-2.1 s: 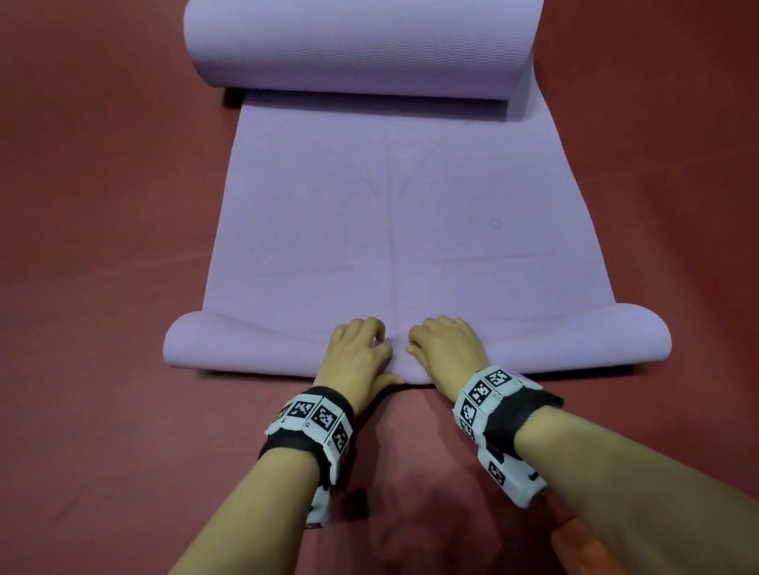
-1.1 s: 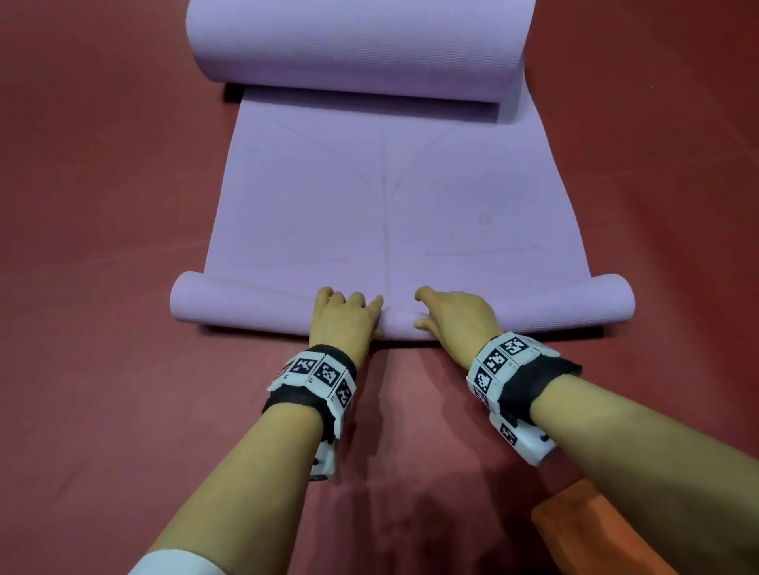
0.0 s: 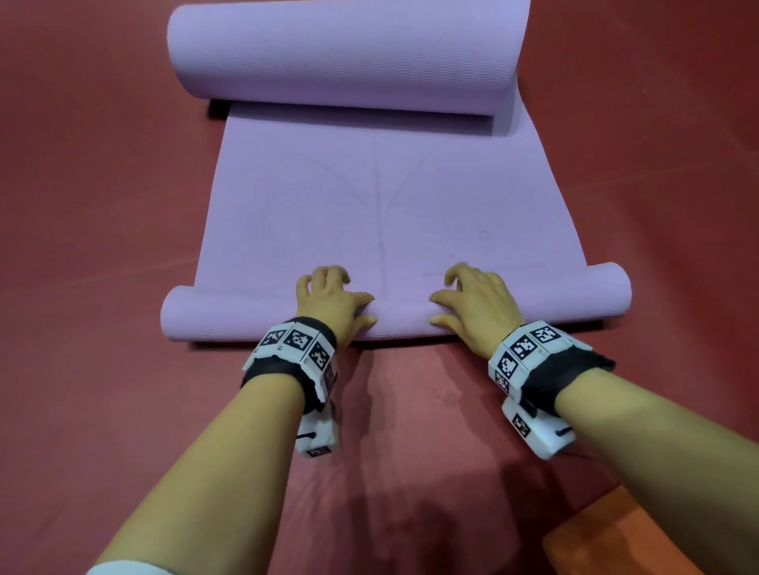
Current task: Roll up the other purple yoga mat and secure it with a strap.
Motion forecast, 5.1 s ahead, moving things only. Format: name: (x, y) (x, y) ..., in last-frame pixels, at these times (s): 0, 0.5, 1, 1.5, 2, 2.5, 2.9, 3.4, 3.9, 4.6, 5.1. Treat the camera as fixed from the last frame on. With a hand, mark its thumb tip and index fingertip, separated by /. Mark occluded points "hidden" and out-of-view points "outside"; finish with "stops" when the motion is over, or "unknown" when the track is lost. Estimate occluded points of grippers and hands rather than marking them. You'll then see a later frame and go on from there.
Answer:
purple yoga mat: (382, 202) (380, 204) (380, 198) (387, 159) (369, 141) (370, 127) (371, 117) (367, 102) (368, 93) (369, 100) (365, 143)
left hand: (374, 309)/(371, 290) (384, 321)/(357, 322) (381, 321)/(352, 282) (357, 292)/(353, 260) (372, 279)/(356, 240) (356, 226)/(347, 180) (350, 211)/(335, 181) (359, 186)/(333, 134) (365, 125)/(335, 90) (362, 171)/(345, 109) (337, 196)/(334, 174)
right hand: (434, 318)/(438, 300) (426, 324)/(439, 327) (416, 301)/(422, 269) (421, 305)/(431, 254) (440, 295)/(446, 254) (429, 217)/(436, 189) (412, 211)/(445, 190) (417, 159)/(427, 128) (396, 174)/(425, 134) (416, 169)/(419, 114) (406, 198)/(408, 170)

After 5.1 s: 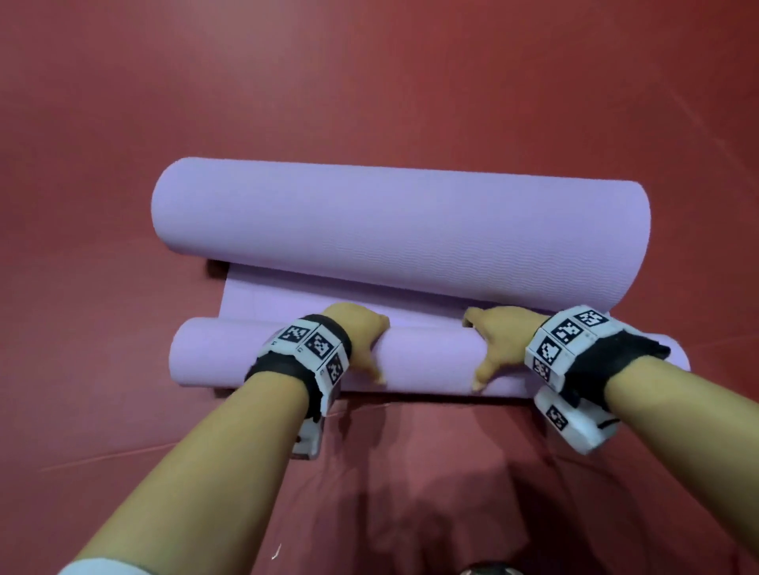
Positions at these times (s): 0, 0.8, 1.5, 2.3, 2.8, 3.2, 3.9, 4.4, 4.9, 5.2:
purple yoga mat: (415, 302) (395, 240) (395, 201) (392, 222) (395, 254) (394, 267) (379, 299) (366, 267) (366, 301) (355, 280)
left hand: (383, 378)/(376, 336) (386, 349)/(362, 296) (381, 296)/(354, 241) (372, 339)/(357, 298) (353, 279)/(337, 267) (372, 366)/(355, 297) (356, 321)/(330, 270) (356, 399)/(345, 325) (314, 305)/(302, 292) (326, 302)/(288, 257)
right hand: (469, 386)/(465, 330) (439, 378)/(447, 312) (432, 293)/(455, 229) (434, 340)/(444, 290) (447, 267)/(462, 258) (427, 372)/(436, 293) (422, 329)/(428, 296) (418, 400)/(412, 322) (393, 289)/(417, 272) (403, 427)/(388, 324)

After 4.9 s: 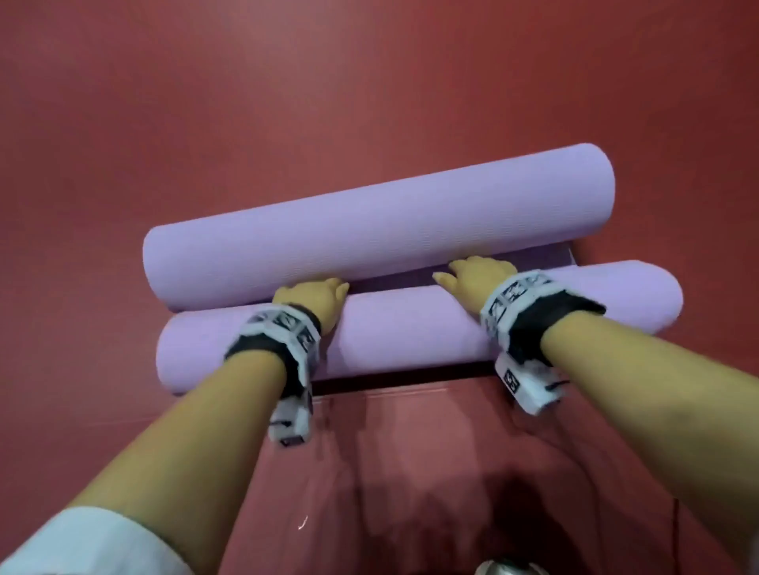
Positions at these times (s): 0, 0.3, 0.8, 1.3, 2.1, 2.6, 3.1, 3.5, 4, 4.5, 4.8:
purple yoga mat: (401, 290) (394, 268) (397, 341) (391, 262) (380, 288) (384, 335) (376, 305) (385, 281) (374, 339) (379, 302) (374, 293)
left hand: (351, 290)/(338, 278) (364, 287)/(330, 242) (364, 414)/(360, 358) (391, 313)/(352, 259) (343, 292)/(313, 230) (335, 390)/(320, 326) (375, 241)/(336, 181) (357, 342)/(349, 252) (346, 373)/(354, 306) (339, 269)/(306, 250) (337, 252)/(310, 230)
right hand: (430, 280)/(453, 265) (432, 416)/(422, 314) (416, 409)/(403, 357) (409, 288)/(429, 277) (404, 293)/(427, 242) (431, 387)/(429, 314) (424, 348)/(422, 298) (411, 335)/(427, 252) (431, 372)/(418, 331) (419, 263)/(432, 257) (398, 343)/(402, 257)

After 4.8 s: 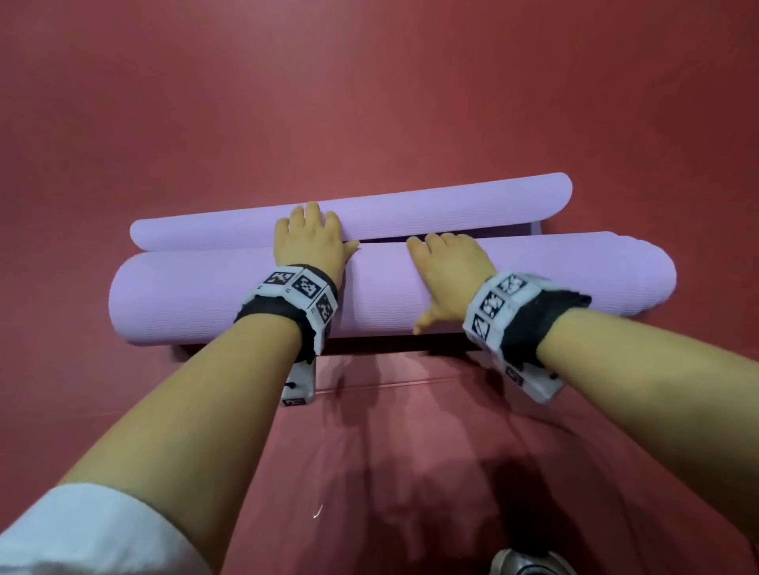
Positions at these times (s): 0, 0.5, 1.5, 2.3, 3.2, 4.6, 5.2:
purple yoga mat: (389, 279) (388, 268) (390, 245) (365, 263) (382, 217) hidden hidden
left hand: (350, 236)/(322, 214) (352, 225)/(354, 186) (356, 287)/(327, 193) (466, 310)/(468, 202) (398, 307)/(372, 171) unknown
right hand: (414, 329)/(417, 241) (415, 314)/(415, 241) (394, 284)/(399, 205) (545, 221)/(630, 203) (620, 107)/(730, 114) unknown

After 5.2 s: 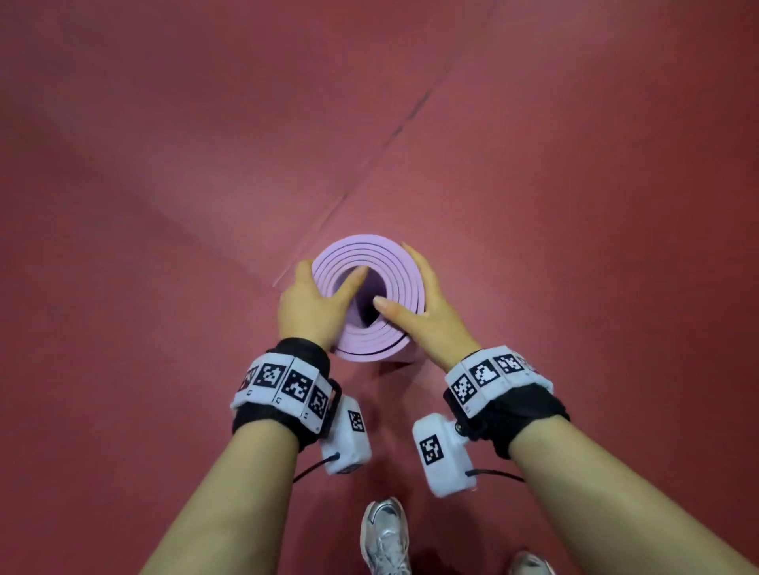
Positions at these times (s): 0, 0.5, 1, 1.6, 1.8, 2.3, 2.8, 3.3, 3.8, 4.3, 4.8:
purple yoga mat: (371, 308) (228, 503) outside outside outside outside outside outside outside outside outside
left hand: (348, 263)/(323, 267) (121, 532)/(151, 547) outside outside outside outside outside outside outside outside outside
right hand: (371, 303)/(399, 250) outside/(82, 505) outside outside outside outside outside outside outside outside outside

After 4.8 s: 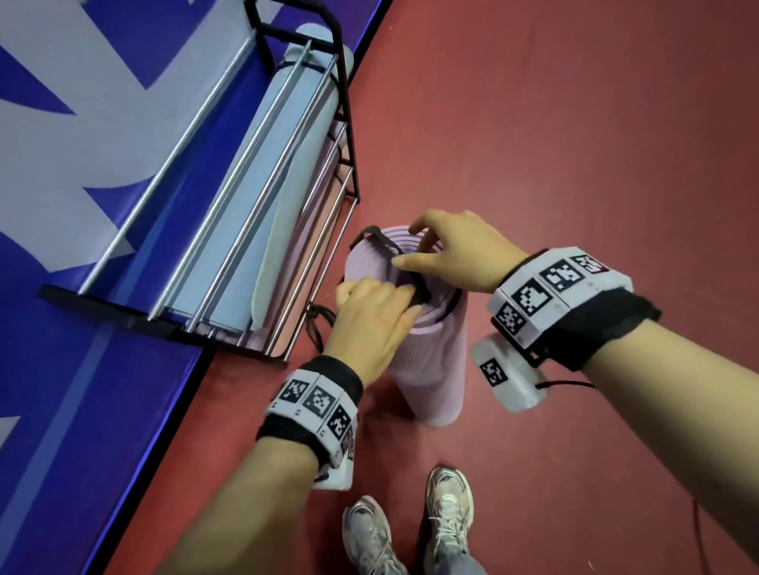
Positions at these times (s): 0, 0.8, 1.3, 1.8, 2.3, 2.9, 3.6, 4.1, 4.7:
purple yoga mat: (421, 338) (410, 326) (405, 323) (417, 327) (415, 326) (429, 328) (417, 320) (410, 316) (398, 315)
black strap: (397, 261) (430, 250) (421, 267) (418, 296) (397, 292) (405, 330) (426, 312) (423, 311) (405, 300)
left hand: (415, 293)/(406, 299) (392, 268)/(385, 300) (371, 241)/(369, 271) (405, 261)/(416, 255) (353, 248)/(343, 246) (365, 302)/(371, 307) (432, 274)/(404, 236) (429, 283)/(399, 263) (395, 293)/(321, 227)
right hand: (393, 257)/(410, 229) (469, 208)/(445, 195) (474, 276)/(447, 273) (429, 313)/(445, 223) (408, 314)/(417, 279) (421, 320)/(441, 289) (446, 286)/(442, 262) (441, 296)/(440, 275) (400, 342)/(430, 277)

